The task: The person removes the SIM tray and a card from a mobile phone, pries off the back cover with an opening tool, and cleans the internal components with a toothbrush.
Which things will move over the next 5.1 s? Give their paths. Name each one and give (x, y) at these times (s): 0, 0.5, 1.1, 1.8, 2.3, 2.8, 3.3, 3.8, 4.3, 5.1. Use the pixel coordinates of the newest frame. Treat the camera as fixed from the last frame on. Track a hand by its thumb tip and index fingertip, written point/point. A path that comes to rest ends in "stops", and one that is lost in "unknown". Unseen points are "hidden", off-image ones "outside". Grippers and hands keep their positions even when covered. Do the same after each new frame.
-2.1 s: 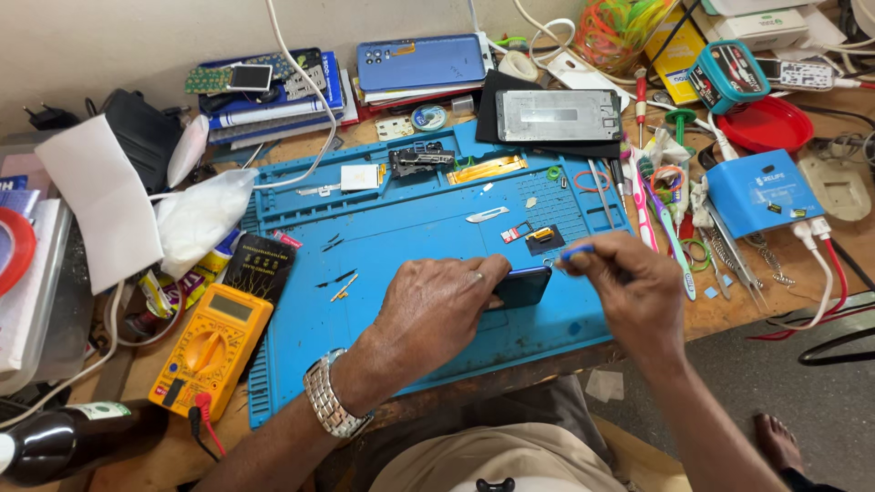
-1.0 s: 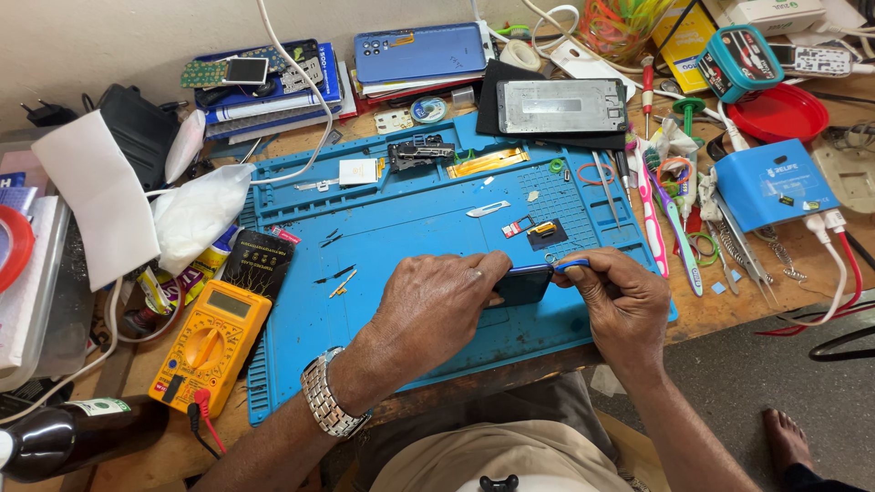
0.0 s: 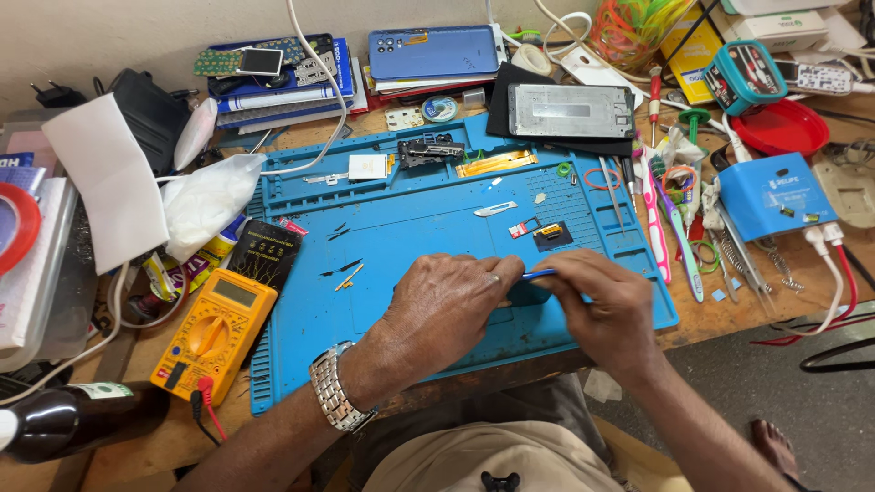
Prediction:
smartphone body: (528, 290) (531, 290) (527, 290) (525, 291) (470, 292) (469, 289) (444, 288) (455, 284) (472, 287) (474, 289)
blue opening pick: (540, 273) (576, 266) (561, 269) (537, 269) (537, 266) (506, 265) (465, 267) (480, 256) (548, 248) (549, 250)
left hand: (495, 293)/(499, 282) (497, 293)/(497, 283) (493, 291)/(491, 284) (492, 292)/(492, 280) (444, 298)/(449, 276) (446, 297)/(451, 280) (445, 297)/(449, 274) (442, 292)/(446, 274) (435, 298)/(444, 279) (438, 301)/(442, 280)
right hand: (545, 274)/(547, 261) (572, 275)/(571, 264) (569, 281)/(561, 259) (555, 283)/(541, 262) (547, 283)/(532, 262) (517, 281)/(501, 262) (479, 290)/(453, 269) (498, 280)/(472, 260) (565, 266)/(550, 253) (557, 251)/(549, 240)

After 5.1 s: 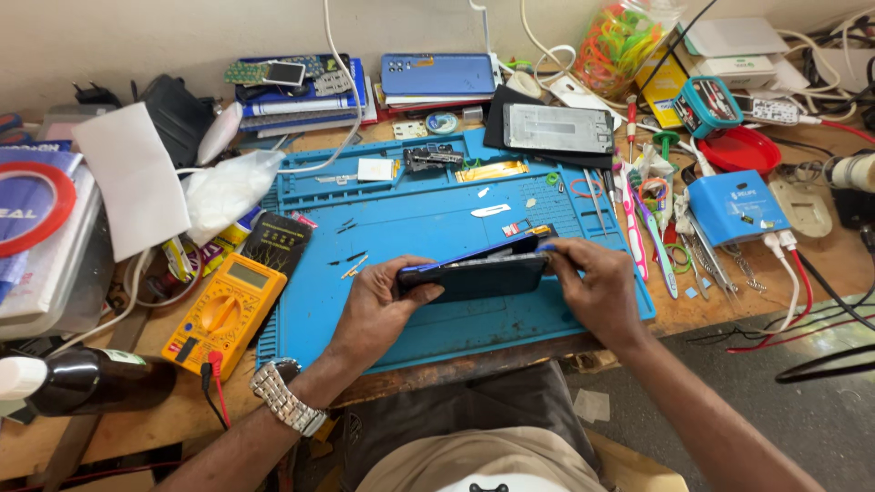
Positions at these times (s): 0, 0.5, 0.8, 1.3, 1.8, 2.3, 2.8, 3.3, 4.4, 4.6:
smartphone body: (476, 279) (482, 276) (481, 249) (467, 222) (451, 241) (449, 240) (452, 239) (455, 243) (449, 215) (445, 209)
blue opening pick: (544, 251) (577, 246) stops
left hand: (441, 289)/(445, 271) (446, 280)/(450, 265) (451, 239)/(452, 220) (484, 257)/(425, 158) (464, 277)/(453, 163) (447, 286)/(451, 186) (442, 289)/(451, 193) (449, 291)/(451, 203) (453, 247)/(431, 155) (451, 246)/(430, 143)
right hand: (552, 247)/(544, 237) (573, 233)/(567, 214) (548, 284)/(515, 264) (493, 290)/(491, 251) (511, 227)/(496, 206) (490, 199)/(477, 183) (489, 203)/(476, 188) (489, 207)/(477, 195) (458, 282)/(463, 225) (481, 266)/(477, 217)

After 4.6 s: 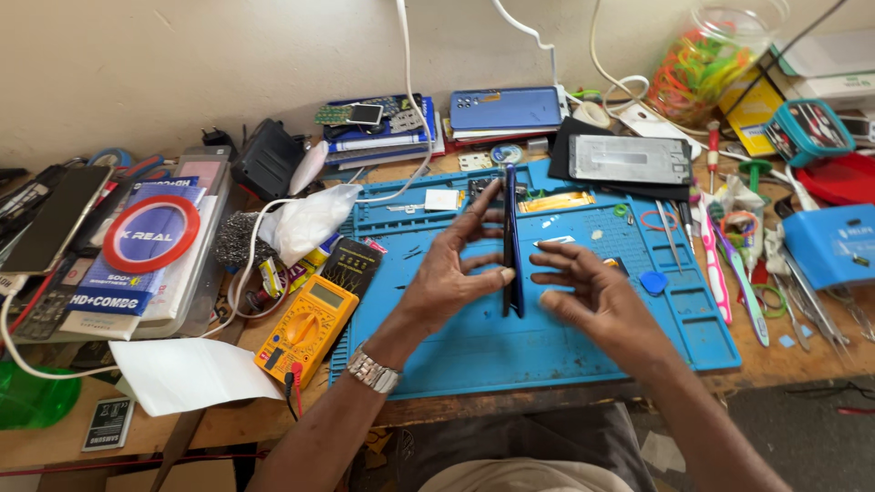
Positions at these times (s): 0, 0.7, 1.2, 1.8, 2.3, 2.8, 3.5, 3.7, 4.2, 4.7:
smartphone body: (510, 243) (533, 292) (530, 296) (530, 294) (533, 296) (533, 296) (526, 287) (528, 283) (531, 275) (530, 263)
left hand: (515, 280)/(498, 181) (488, 284)/(513, 245) (493, 278)/(521, 254) (493, 274)/(522, 250) (488, 274)/(521, 246) (482, 277)/(518, 245) (472, 285)/(513, 236) (479, 302)/(509, 237) (484, 297)/(508, 237) (487, 293)/(503, 236)
right hand: (545, 300)/(542, 251) (567, 319)/(559, 292) (568, 292)/(540, 284) (565, 300)/(541, 290) (578, 311)/(537, 292) (587, 316)/(556, 288) (582, 316)/(573, 277) (589, 291)/(577, 259) (582, 296)/(579, 242) (585, 290)/(591, 231)

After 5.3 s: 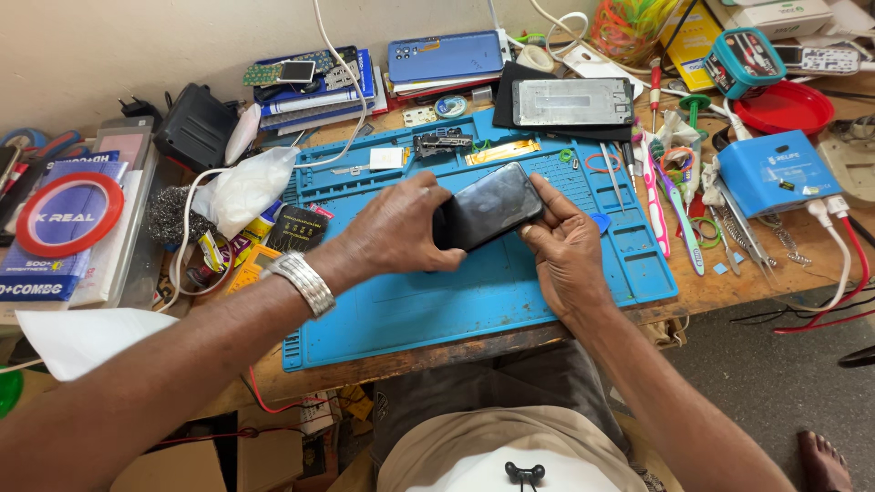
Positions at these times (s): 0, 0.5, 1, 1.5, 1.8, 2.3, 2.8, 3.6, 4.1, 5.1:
smartphone body: (485, 209) (478, 216) (475, 217) (444, 202) (420, 223) (421, 212) (424, 164) (408, 170) stops
dark blue phone back cover: hidden hidden (490, 251) (493, 240) (509, 247) (519, 258) (530, 245) (497, 306) (491, 307) (490, 309)
left hand: (457, 258)/(442, 206) (463, 262)/(428, 227) (463, 258)/(433, 230) (424, 221)/(446, 202) (380, 229)/(434, 232) (387, 210)/(423, 212) (415, 179)/(423, 172) (463, 247)/(462, 241) (460, 252)/(462, 248) (455, 256)/(465, 245)
right hand: (523, 223)/(531, 177) (525, 228)/(524, 174) (515, 229)/(529, 176) (531, 224)/(533, 175) (545, 215)/(541, 173) (551, 219)/(545, 181) (557, 201)/(544, 176) (495, 255)/(484, 235) (488, 274)/(482, 262) (513, 314)/(516, 301)

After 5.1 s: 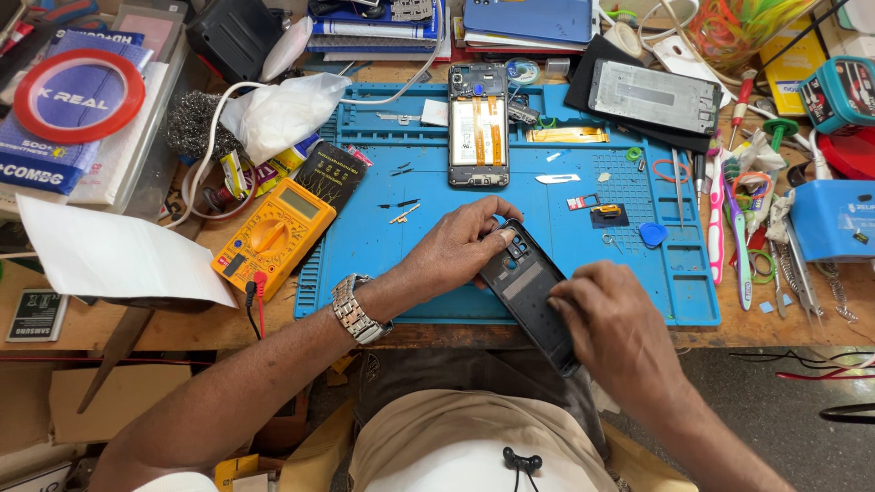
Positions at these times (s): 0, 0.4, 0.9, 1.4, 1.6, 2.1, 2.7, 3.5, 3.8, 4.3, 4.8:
dark blue phone back cover: (535, 297) (538, 299) (530, 305) (528, 307) (532, 303) (504, 288) (522, 248) (537, 283) (515, 285) (516, 318) (500, 310)
small black camera lens cover: (515, 246) (516, 244) (512, 242) (512, 245) (525, 242) (549, 221) stops
left hand: (512, 233)/(520, 223) (499, 240)/(521, 227) (493, 234)/(522, 230) (495, 235)/(522, 231) (495, 234)/(519, 228) (442, 261)/(453, 231) (398, 268)/(405, 228) (394, 272)/(393, 233) (414, 301)/(412, 245) (391, 295)/(396, 248) (413, 302)/(404, 238)
right hand: (558, 306)/(562, 294) (583, 290)/(577, 270) (523, 267)/(529, 243) (523, 270)/(527, 250) (541, 246)/(546, 238) (552, 312)/(552, 253) (592, 243)/(590, 262) (588, 250)/(587, 283) (583, 296)/(586, 288) (558, 360)/(569, 332) (557, 352)/(565, 330)

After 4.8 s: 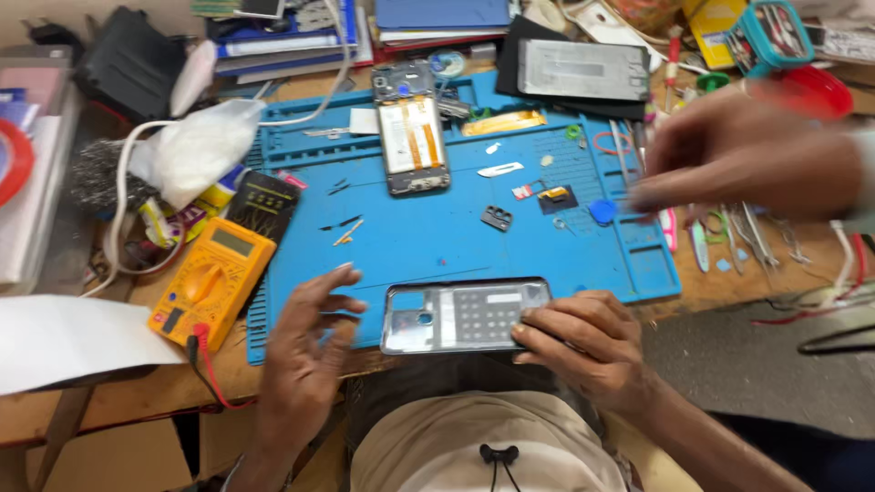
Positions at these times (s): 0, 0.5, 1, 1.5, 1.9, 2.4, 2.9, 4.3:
dark blue phone back cover: (465, 317) (480, 300) (483, 300) (487, 306) (476, 313) (484, 318) (486, 316) (465, 320)
left hand: (369, 327)/(352, 261) (429, 345)/(397, 269) (402, 320)/(407, 282) (403, 319)/(406, 287) (405, 314)/(406, 271) (459, 363)/(437, 266) (464, 362)/(432, 258) (435, 322)/(431, 276)
right hand: (528, 351)/(531, 328) (532, 337)/(527, 311) (538, 333)/(537, 304) (487, 278)/(479, 265) (486, 282)/(481, 272) (499, 289)/(472, 275) (497, 277)/(479, 266) (470, 281)/(459, 268)

